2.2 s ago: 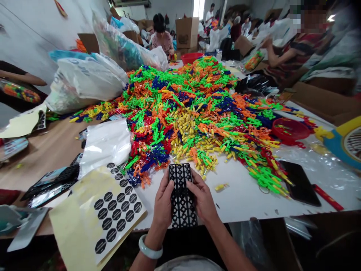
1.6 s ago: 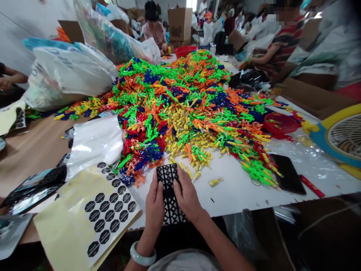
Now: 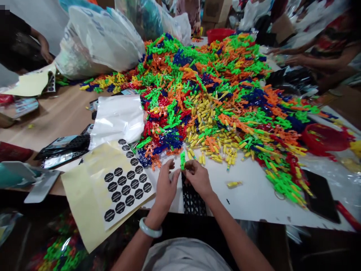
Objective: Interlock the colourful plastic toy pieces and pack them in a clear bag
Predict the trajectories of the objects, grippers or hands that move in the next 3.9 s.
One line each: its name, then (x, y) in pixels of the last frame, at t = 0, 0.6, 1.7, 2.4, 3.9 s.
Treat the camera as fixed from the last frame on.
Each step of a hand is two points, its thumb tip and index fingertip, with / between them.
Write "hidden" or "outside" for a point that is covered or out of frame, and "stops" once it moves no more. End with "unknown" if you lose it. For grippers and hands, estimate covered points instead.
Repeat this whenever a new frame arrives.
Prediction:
orange plastic toy: (212, 143) (212, 143) (213, 145) (202, 160) (193, 161)
left hand: (180, 172)/(176, 162) (183, 165)/(183, 164) (186, 167)/(186, 166) (186, 167)/(184, 170) (187, 168)/(186, 167)
right hand: (184, 169)/(185, 167) (196, 176)/(193, 175) (218, 153)/(219, 153) (192, 166)/(196, 161) (225, 127)/(227, 127)

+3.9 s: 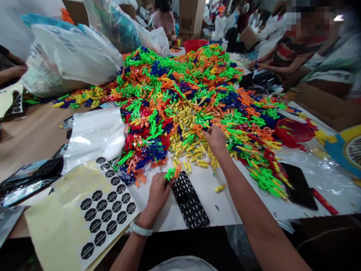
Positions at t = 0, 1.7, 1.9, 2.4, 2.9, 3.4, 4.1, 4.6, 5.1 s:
bunch of colourful plastic toys: (172, 174) (186, 165) (182, 166) (182, 169) (182, 171) hidden hidden (180, 168) (182, 167)
orange plastic toy: hidden (205, 135) (201, 133) (190, 181) (179, 174) hidden hidden hidden hidden
green plastic toy: hidden hidden hidden hidden hidden hidden hidden (207, 166) (190, 175)
left hand: (172, 179)/(172, 178) (188, 167)/(191, 160) (187, 168)/(189, 161) (188, 169)/(191, 163) (192, 178)/(189, 161) (187, 169)/(189, 162) (186, 168)/(190, 162) (190, 169)/(191, 159) (188, 167)/(191, 165)
right hand: (206, 132)/(208, 131) (198, 154)/(196, 155) (207, 137)/(207, 137) (177, 188)/(177, 190) (172, 184)/(167, 183) (244, 160)/(245, 160) (225, 160)/(221, 155) (213, 177)/(214, 177) (181, 179)/(184, 177)

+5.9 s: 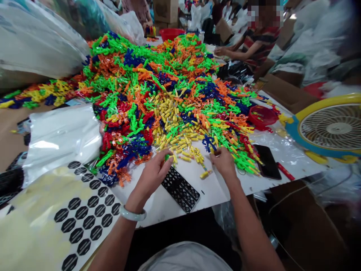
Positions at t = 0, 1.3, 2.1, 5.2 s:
blue plastic toy: (209, 144) hidden (175, 159) hidden
yellow plastic toy: (197, 156) (202, 147) hidden hidden
left hand: (173, 159)/(174, 156) (173, 159)/(174, 154) (179, 166)/(174, 152) (171, 158)/(174, 151)
right hand: (211, 154)/(214, 152) (192, 158)/(193, 157) (165, 181)/(161, 176) (209, 156)/(209, 158)

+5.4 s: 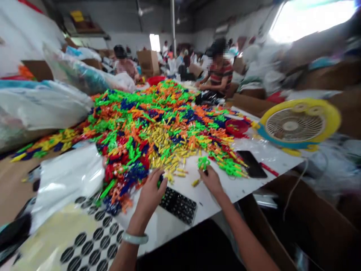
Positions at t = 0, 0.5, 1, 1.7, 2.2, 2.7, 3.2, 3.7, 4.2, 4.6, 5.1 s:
bunch of colourful plastic toys: (161, 179) (159, 184) (160, 183) (160, 185) (160, 185) (159, 188) (159, 185) (159, 187) (163, 193) (165, 187) (164, 186)
green plastic toy: (204, 163) (170, 178) hidden hidden hidden hidden hidden hidden hidden hidden hidden
green plastic toy: hidden hidden hidden (198, 173) (195, 179) (166, 201) hidden hidden hidden hidden hidden
green plastic toy: hidden hidden hidden hidden hidden (191, 175) (179, 184) (164, 201) (164, 204) hidden hidden
green plastic toy: hidden hidden hidden hidden hidden hidden hidden (188, 174) (188, 174) (187, 178) (185, 181)
left hand: (165, 179)/(165, 173) (163, 180)/(163, 175) (165, 180)/(163, 175) (165, 182)/(163, 176) (165, 180)/(165, 176) (164, 180)/(165, 176) (164, 181)/(164, 176) (164, 180)/(164, 176) (170, 187)/(164, 176) (173, 187)/(169, 176) (170, 185)/(168, 173)
right hand: (198, 170)/(201, 172) (166, 189)/(168, 185) (182, 183)/(179, 180) (205, 179)/(204, 171) (189, 190)/(193, 189) (167, 211)/(165, 205) (171, 202)/(177, 196) (165, 210)/(164, 206) (189, 182)/(186, 182) (187, 171)/(185, 172) (198, 184)/(196, 184)

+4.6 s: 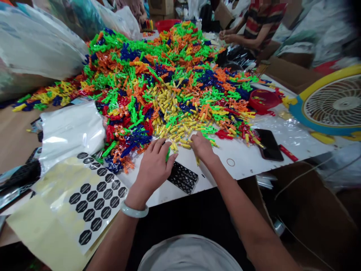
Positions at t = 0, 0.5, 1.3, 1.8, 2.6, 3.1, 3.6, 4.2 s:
green plastic toy: (195, 147) (192, 151) (169, 162) hidden hidden hidden hidden hidden
green plastic toy: hidden (206, 140) (206, 140) (207, 141) (171, 153) hidden hidden hidden
green plastic toy: hidden hidden hidden hidden hidden (203, 136) (196, 143) (179, 170)
right hand: (194, 142)/(192, 142) (204, 156)/(202, 156) (169, 169)/(167, 162) (215, 146)/(217, 146) (174, 160)/(172, 160) (208, 140)/(207, 133) (202, 134)/(197, 134) (173, 177)/(177, 161)

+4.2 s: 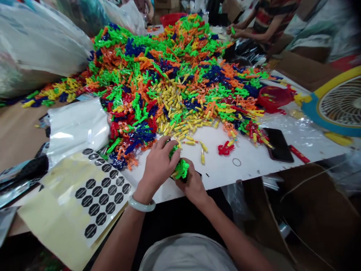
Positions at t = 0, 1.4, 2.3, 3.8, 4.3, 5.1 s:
red plastic toy: (226, 148) (210, 149) hidden hidden hidden hidden
red plastic toy: hidden hidden hidden hidden (223, 138) (194, 166)
left hand: (178, 150)/(178, 145) (181, 154)/(181, 144) (182, 156)/(180, 147) (181, 154)/(183, 151) (180, 154)/(182, 150) (183, 158)/(184, 149)
right hand: (176, 177)/(180, 160) (199, 159)/(199, 159) unknown

